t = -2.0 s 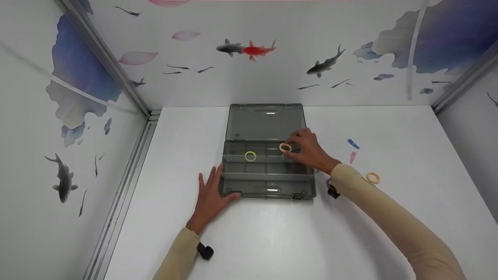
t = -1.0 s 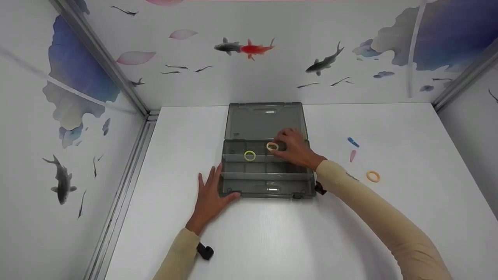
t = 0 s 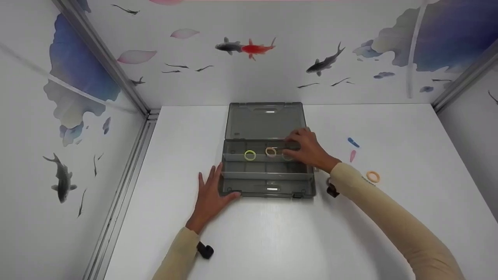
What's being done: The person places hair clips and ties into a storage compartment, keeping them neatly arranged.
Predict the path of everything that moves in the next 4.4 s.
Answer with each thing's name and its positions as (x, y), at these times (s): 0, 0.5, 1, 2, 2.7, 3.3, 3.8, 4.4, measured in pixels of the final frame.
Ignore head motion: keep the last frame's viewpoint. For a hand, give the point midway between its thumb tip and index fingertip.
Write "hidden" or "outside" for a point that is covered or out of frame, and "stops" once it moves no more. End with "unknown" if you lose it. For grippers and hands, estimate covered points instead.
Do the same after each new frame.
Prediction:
right hand: (287, 149) (311, 151) (328, 157) (362, 165) (370, 172) stops

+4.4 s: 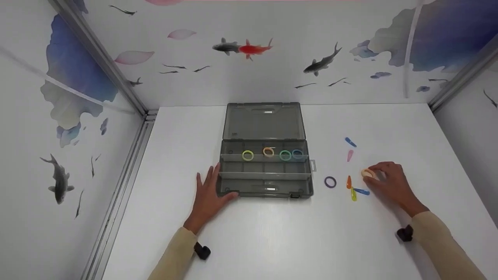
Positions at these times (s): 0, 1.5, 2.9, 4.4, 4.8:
light orange hair tie: (368, 174) (336, 153) (304, 144) (269, 146) (261, 147)
right hand: (369, 174) (338, 154) (306, 148) (271, 150) (265, 149)

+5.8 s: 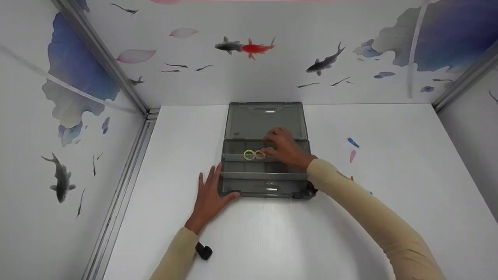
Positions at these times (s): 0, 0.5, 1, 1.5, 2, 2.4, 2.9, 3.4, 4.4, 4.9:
dark purple hair tie: (333, 183) (333, 183) (333, 183) (333, 183) (333, 183) (333, 183) (333, 182) (333, 182) (330, 165) (325, 156)
right hand: (266, 148) (287, 143) (308, 145) (322, 153) (329, 169) (333, 179) (335, 184) (335, 185) (333, 167) (328, 159)

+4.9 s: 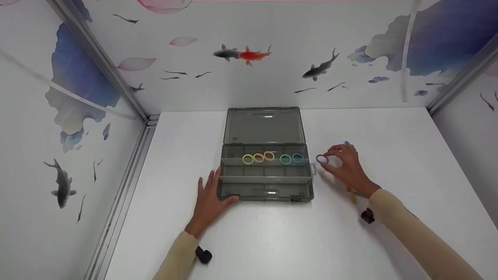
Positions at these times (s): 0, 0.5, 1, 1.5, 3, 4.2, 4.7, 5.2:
dark purple hair tie: (322, 159) (314, 153) (302, 151) (291, 150) (257, 148) (233, 152) (232, 151) (235, 157)
right hand: (325, 162) (317, 156) (306, 154) (295, 153) (262, 150) (239, 155) (237, 152) (248, 150)

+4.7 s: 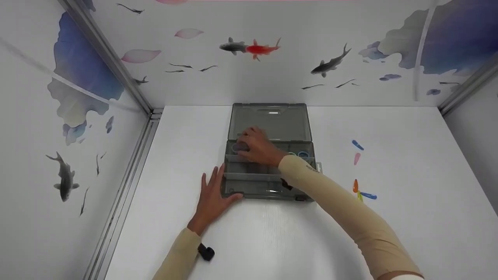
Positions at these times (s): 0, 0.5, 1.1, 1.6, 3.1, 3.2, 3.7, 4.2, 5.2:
right hand: (242, 149) (253, 147) (278, 144) (294, 144) (347, 154) (349, 155) (357, 160) stops

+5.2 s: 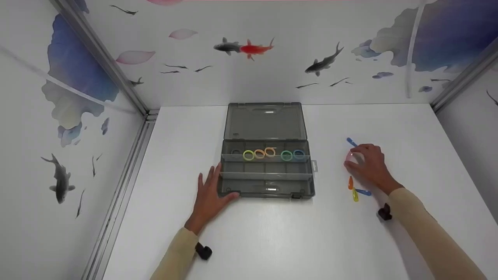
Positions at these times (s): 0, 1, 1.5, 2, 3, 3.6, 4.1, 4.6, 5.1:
pink hair clip: (349, 156) (331, 159) (320, 160) (304, 160) (274, 163) (263, 162) (252, 162) (246, 163) (243, 165)
right hand: (351, 158) (333, 162) (321, 163) (306, 163) (277, 166) (266, 165) (256, 165) (249, 164) (246, 164)

